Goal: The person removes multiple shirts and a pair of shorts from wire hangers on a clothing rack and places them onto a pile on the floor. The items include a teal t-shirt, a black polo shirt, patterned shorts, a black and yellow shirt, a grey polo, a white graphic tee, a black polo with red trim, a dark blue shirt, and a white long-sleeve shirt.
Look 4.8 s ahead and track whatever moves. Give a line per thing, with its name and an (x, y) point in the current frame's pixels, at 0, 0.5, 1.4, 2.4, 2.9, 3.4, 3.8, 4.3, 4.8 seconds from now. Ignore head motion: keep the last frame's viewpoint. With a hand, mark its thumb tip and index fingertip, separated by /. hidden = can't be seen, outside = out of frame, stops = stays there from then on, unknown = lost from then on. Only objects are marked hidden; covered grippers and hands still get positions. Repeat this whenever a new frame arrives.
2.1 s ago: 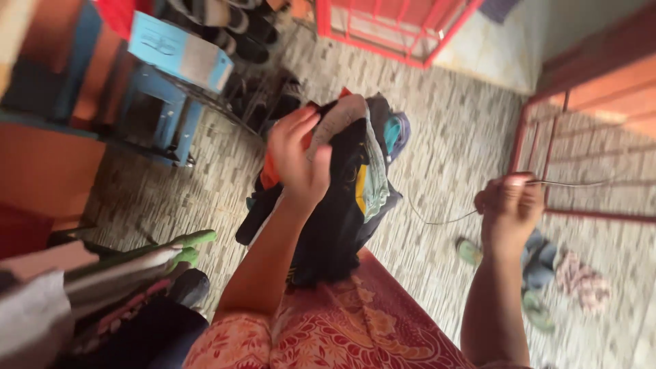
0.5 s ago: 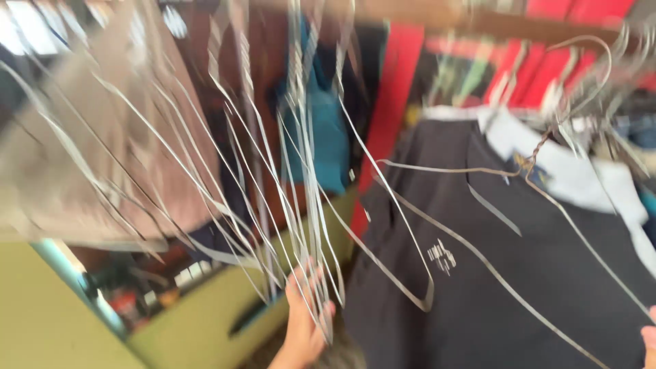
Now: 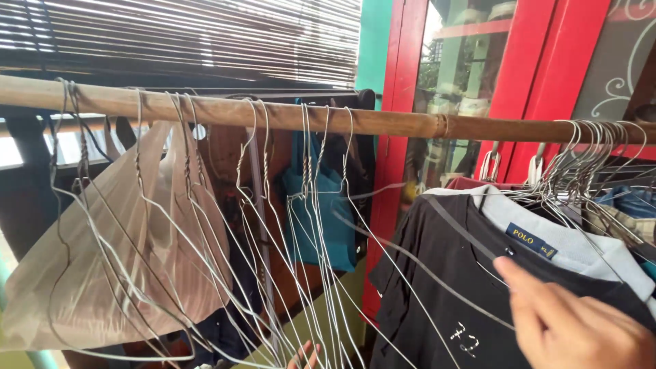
black t-shirt with 72 print: (477, 302) (477, 302) (486, 355) outside outside hidden hidden hidden hidden
silver wire hanger: (430, 241) (363, 254) (341, 262) hidden hidden hidden hidden hidden hidden
silver wire hanger: (505, 286) (505, 286) (512, 260) outside outside hidden hidden hidden hidden
right hand: (536, 270)/(500, 255) (441, 326)/(431, 293) (644, 330)/(636, 310) unknown

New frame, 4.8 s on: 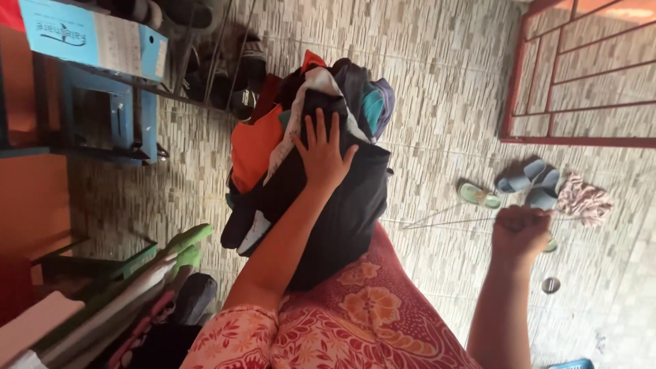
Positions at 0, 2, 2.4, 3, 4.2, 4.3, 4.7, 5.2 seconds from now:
grey polo shirt: outside outside outside outside outside outside outside (56, 345)
silver wire hanger: (497, 218) outside outside hidden hidden hidden hidden hidden
left hand: (357, 144)/(336, 113) outside outside outside outside outside outside outside
right hand: (549, 202)/(542, 214) outside unknown

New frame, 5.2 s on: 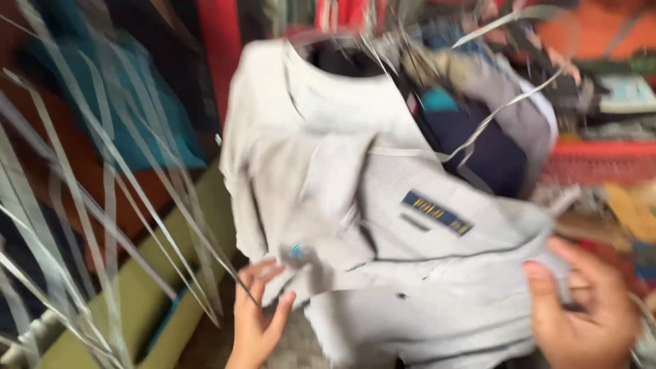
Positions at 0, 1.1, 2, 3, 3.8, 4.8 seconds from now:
grey polo shirt: (410, 261) outside outside outside outside outside
white wire hanger: (446, 174) outside outside outside outside outside
left hand: (290, 292)/(281, 268) outside outside outside outside outside
right hand: (532, 261)/(562, 244) outside outside outside unknown

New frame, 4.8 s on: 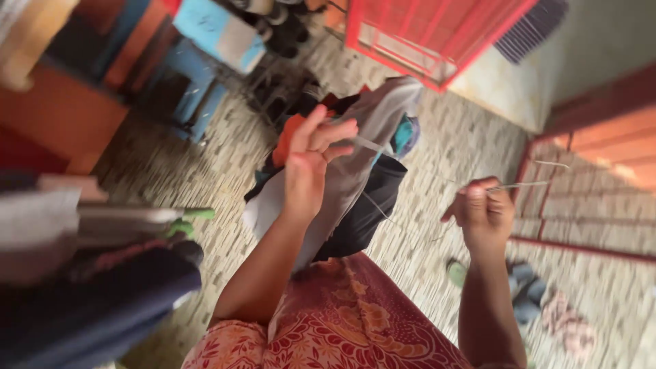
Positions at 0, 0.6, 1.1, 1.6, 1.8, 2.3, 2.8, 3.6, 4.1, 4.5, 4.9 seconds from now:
white graphic t-shirt: outside outside outside outside outside outside outside outside outside outside (127, 338)
white wire hanger: (430, 190) (247, 284) outside outside hidden hidden hidden hidden hidden hidden hidden
white wire hanger: hidden hidden hidden hidden hidden hidden hidden hidden hidden outside (53, 356)
left hand: (296, 154)/(324, 114) outside outside outside outside outside outside outside outside outside outside
right hand: (476, 188)/(467, 196) (320, 256)/(310, 253) (189, 195)/(198, 200) unknown

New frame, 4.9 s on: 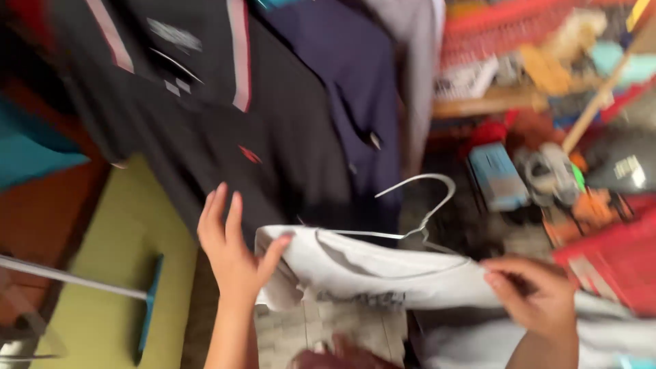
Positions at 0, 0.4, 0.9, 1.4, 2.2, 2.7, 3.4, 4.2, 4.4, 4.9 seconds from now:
white graphic t-shirt: (379, 272) (472, 316) outside (574, 368) (559, 322) (564, 325) (564, 319) (564, 319) (564, 319) hidden
white wire hanger: (405, 241) (518, 292) outside outside outside outside outside (469, 305) (410, 279) (308, 68)
left hand: (287, 238)/(241, 197) (390, 269)/(378, 281) (534, 323)/(517, 345) (564, 335)/(548, 332) (600, 304)/(618, 287) (617, 348)/(618, 344) (642, 292)/outside (336, 267)/(340, 276) (274, 270)/(279, 276) (178, 241)/(192, 212)
right hand: (489, 274)/(489, 266) (587, 320)/(583, 308) outside outside outside outside outside (544, 330)/(537, 329) (510, 297)/(498, 296) (435, 117)/(434, 110)

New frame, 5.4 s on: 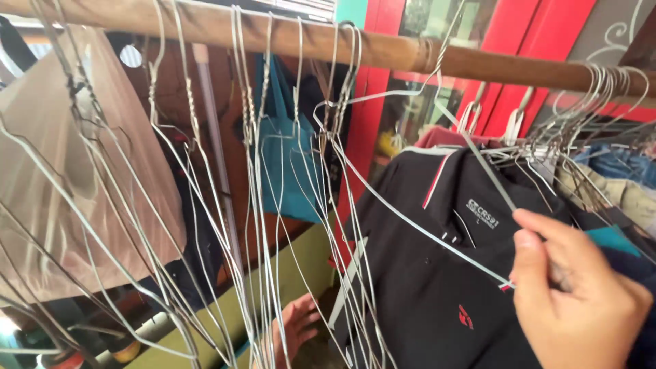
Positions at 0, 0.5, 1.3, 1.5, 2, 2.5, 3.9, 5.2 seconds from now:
black polo with red trim: (451, 272) (451, 272) (451, 272) (451, 272) (451, 272) (451, 272) (456, 294) outside
white wire hanger: (430, 159) (386, 200) (230, 248) (196, 256) (157, 243) (159, 232) hidden hidden
tan wire hanger: (533, 169) (533, 169) hidden hidden hidden hidden (513, 192) outside
bunch of empty wire hangers: (215, 225) (215, 225) (184, 236) (148, 247) (109, 232) (105, 222) hidden hidden
left hand: (291, 305)/(310, 295) (294, 309)/(313, 303) (254, 356)/(274, 343) outside/(247, 363) outside/(223, 365) outside/(228, 355) (372, 355)/(391, 355) outside
right hand: (531, 226)/(526, 210) (450, 272)/(440, 246) (232, 290)/(225, 252) (197, 287)/(185, 252) (167, 273)/(158, 240) (170, 266)/(167, 231) (592, 277)/(591, 269) outside

